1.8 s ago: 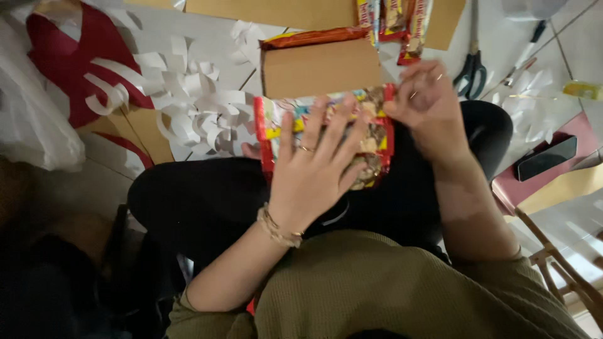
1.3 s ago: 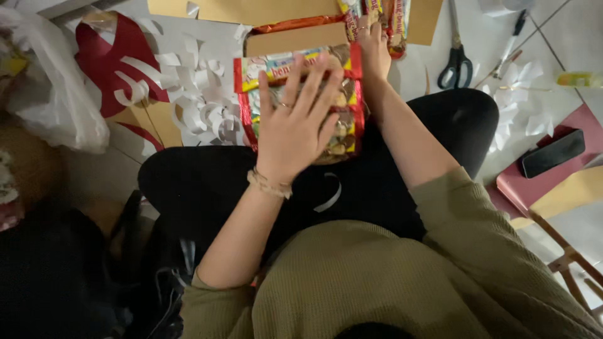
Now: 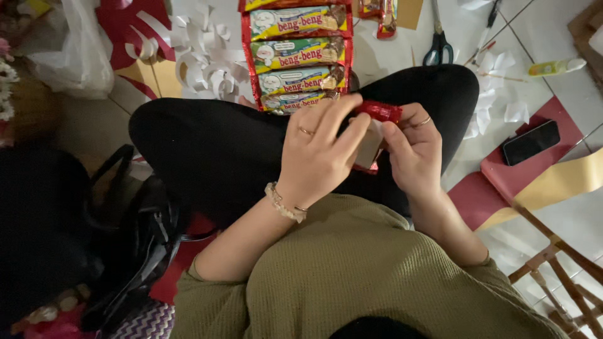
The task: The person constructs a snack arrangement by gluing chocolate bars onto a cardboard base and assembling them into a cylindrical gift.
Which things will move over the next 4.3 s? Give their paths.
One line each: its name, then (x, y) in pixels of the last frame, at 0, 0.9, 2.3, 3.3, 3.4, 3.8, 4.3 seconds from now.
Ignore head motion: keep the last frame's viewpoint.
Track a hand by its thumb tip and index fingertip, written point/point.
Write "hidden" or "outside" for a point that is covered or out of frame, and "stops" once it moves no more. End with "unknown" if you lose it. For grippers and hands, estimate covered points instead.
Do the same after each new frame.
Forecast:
red-backed beng-beng bar: (375, 132) (361, 126) (370, 134) (368, 134) (370, 133) (371, 133) (365, 123)
white tape backing strip: (369, 146) (358, 139) (365, 146) (362, 147) (364, 146) (363, 145) (358, 136)
left hand: (362, 128)/(365, 125) (346, 129)/(356, 128) (361, 136)/(360, 136) (362, 134)/(354, 136) (360, 132)/(355, 140) (359, 134)/(359, 134) (350, 120)/(353, 121)
right hand: (389, 130)/(392, 126) (377, 126)/(375, 139) (386, 142)/(379, 151) (380, 144)/(377, 152) (384, 141)/(380, 149) (384, 141)/(384, 151) (384, 134)/(380, 138)

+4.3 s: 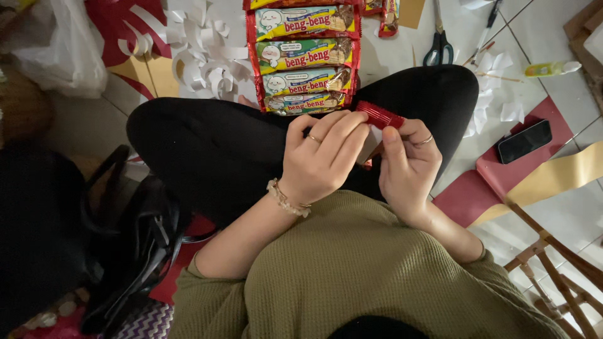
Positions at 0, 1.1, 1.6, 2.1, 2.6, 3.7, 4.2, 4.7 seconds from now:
red-backed beng-beng bar: (377, 130) (380, 118) (381, 119) (380, 119) (384, 118) outside outside outside
blue beng-beng bar: hidden hidden hidden hidden hidden hidden outside (408, 32)
white tape backing strip: (369, 143) (373, 124) (375, 125) (374, 125) (377, 125) (191, 83) hidden hidden
left hand: (367, 131)/(369, 131) (367, 115)/(373, 114) (370, 116)/(373, 109) (375, 113)/(373, 112) (375, 113)/(374, 110) (160, 95)/(155, 92) (159, 72)/(159, 66) (350, 46)/(350, 38)
right hand: (393, 139)/(388, 143) (393, 125)/(388, 122) (394, 126)/(389, 123) (395, 125)/(390, 122) (398, 129)/(393, 124) outside outside (421, 56)/(415, 19)

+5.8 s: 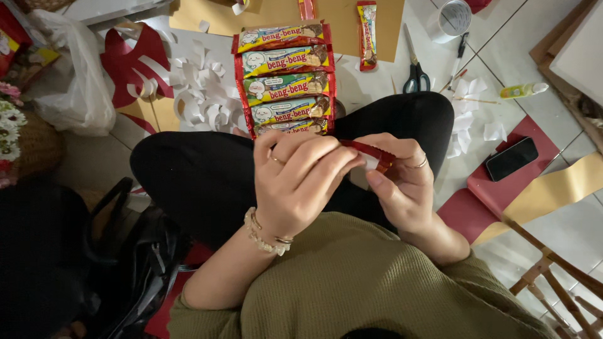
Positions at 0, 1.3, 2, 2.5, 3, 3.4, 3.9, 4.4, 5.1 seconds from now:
blue beng-beng bar: (367, 164) (366, 156) (363, 137) (345, 23) (341, 28) stops
pale beng-beng bar with pink-hat character: (367, 36) (367, 36) (367, 36) (380, 40) (394, 46) (370, 141) (361, 159) (364, 164) (366, 166)
white tape backing strip: (363, 170) (362, 160) (365, 143) (331, 195) (243, 185) stops
white tape backing strip: hidden hidden hidden hidden hidden (373, 128) (360, 157) (361, 165) (362, 165)
left hand: (358, 156)/(355, 160) (355, 137)/(354, 140) (368, 125)/(362, 126) (310, 185)/(307, 184) (170, 135)/(178, 119) (374, 99)/(375, 97) (359, 128)/(358, 133) (353, 138)/(359, 149) (356, 135)/(360, 146)
right hand: (373, 175)/(376, 160) (383, 158)/(378, 152) (383, 109)/(375, 123) outside (390, 22)/(401, 7) (389, 133)/(374, 100) (372, 143)/(363, 145) (377, 147)/(361, 151) (381, 152)/(365, 152)

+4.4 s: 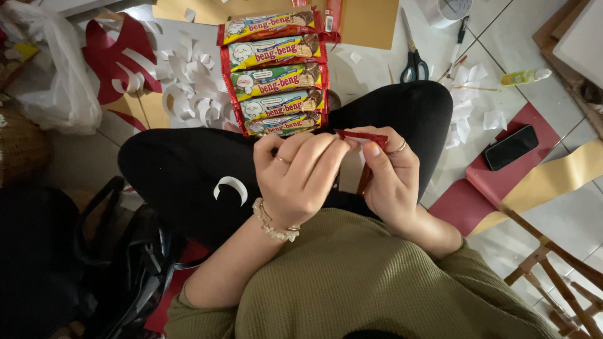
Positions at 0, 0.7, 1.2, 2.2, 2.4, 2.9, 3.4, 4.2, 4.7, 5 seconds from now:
cardboard cylinder covered with chocolate bars: (276, 73) (276, 73) (276, 73) (276, 73) (276, 73) (276, 73) (276, 73) (276, 73) (283, 81) (292, 89)
blue beng-beng bar: (333, 18) (333, 18) (333, 18) (333, 18) (333, 18) (333, 18) (333, 18) outside (400, 43) (406, 44)
pale beng-beng bar with pink-hat character: (359, 158) (361, 158) (361, 153) (383, 11) (407, 4) (498, 29) (390, 6) (362, 13) stops
white tape backing strip: (351, 168) (353, 167) (353, 161) (176, 114) hidden hidden hidden hidden hidden hidden
left hand: (341, 141)/(348, 152) (345, 138)/(349, 149) (349, 136)/(346, 138) (124, 136)/(129, 130) (137, 127)/(137, 124) (142, 117)/(141, 119) (141, 118)/(130, 111) (156, 102)/(144, 92) (247, 33)/(247, 31) (264, 80)/(258, 56)
right hand: (369, 147)/(352, 151) (373, 153)/(356, 152) (370, 146)/(363, 153) outside outside (553, 14)/outside outside outside (406, 80)/(401, 46) (402, 91)/(414, 61)

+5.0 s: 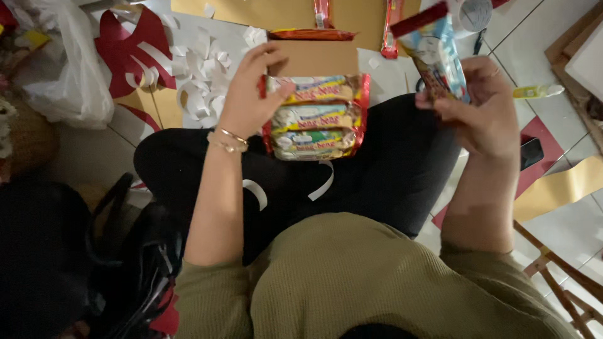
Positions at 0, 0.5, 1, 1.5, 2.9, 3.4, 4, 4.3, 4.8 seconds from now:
cardboard cylinder covered with chocolate bars: (314, 96) (326, 86) (326, 78) (326, 76) (325, 82) (327, 82) (324, 83) (321, 82) (326, 85)
blue beng-beng bar: (435, 58) (337, 84) (336, 87) (334, 85) (329, 90) (328, 89) (325, 84) (321, 80) (324, 87)
left hand: (294, 89)/(287, 63) (284, 76)/(287, 49) (277, 45)/(277, 59) (273, 38)/(274, 54) (274, 51)/(270, 61) (277, 51)/(272, 60) (274, 51)/(269, 60) (271, 53)/(264, 61) (301, 69)/(270, 41)
right hand: (436, 109)/(450, 80) (363, 85)/(342, 57) (360, 79)/(345, 62) (371, 80)/(378, 60) (370, 81)/(376, 65) (372, 82)/(377, 66) (369, 80)/(381, 59) (366, 68)/(380, 50) (352, 72)/(347, 63)

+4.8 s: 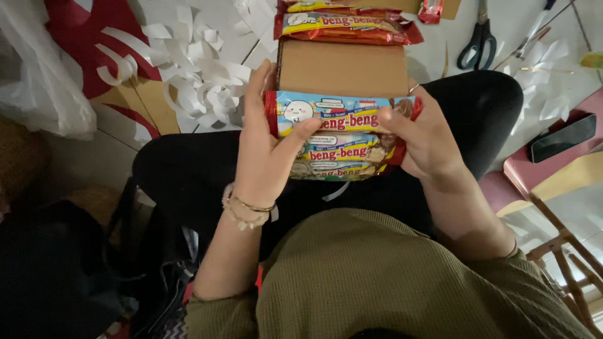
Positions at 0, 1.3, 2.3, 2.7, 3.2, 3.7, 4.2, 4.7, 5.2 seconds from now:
cardboard cylinder covered with chocolate bars: (343, 92) (354, 110) (329, 124) (333, 111) (328, 117) (318, 134) (318, 115) (330, 79) (336, 62)
blue beng-beng bar: (341, 114) (356, 129) (321, 137) (326, 133) (322, 132) (327, 134) stops
pale beng-beng bar with pink-hat character: (431, 10) (431, 10) (431, 10) (431, 10) outside (327, 109) (298, 121) (322, 86) (332, 82)
left hand: (312, 123)/(267, 69) (327, 148)/(311, 102) (294, 142)/(276, 99) (301, 132)/(278, 87) (298, 133)/(285, 100) (246, 116)/(259, 94) (248, 100)/(258, 99) (260, 92)/(256, 102) (265, 86)/(264, 96)

